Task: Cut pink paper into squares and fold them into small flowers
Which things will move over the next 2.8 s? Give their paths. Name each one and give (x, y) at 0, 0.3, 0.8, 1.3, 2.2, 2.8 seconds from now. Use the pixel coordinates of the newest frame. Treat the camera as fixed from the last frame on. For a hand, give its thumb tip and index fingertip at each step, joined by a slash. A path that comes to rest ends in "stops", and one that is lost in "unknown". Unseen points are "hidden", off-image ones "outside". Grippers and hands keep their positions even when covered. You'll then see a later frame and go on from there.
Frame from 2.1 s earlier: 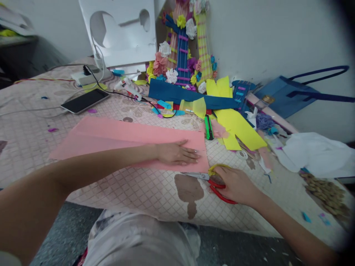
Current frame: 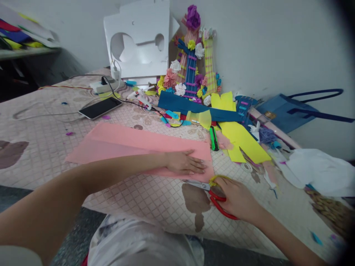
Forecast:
scissors with red and yellow handles: (211, 188) (206, 187) (207, 188) (203, 187) stops
left hand: (193, 175)/(206, 174) (193, 174)/(205, 175) (194, 174)/(207, 171) (180, 171)/(193, 170) stops
right hand: (213, 198)/(214, 188) (207, 200)/(210, 187) (208, 200)/(210, 188) (203, 200)/(206, 186) (202, 198)/(204, 186) (202, 198)/(204, 185)

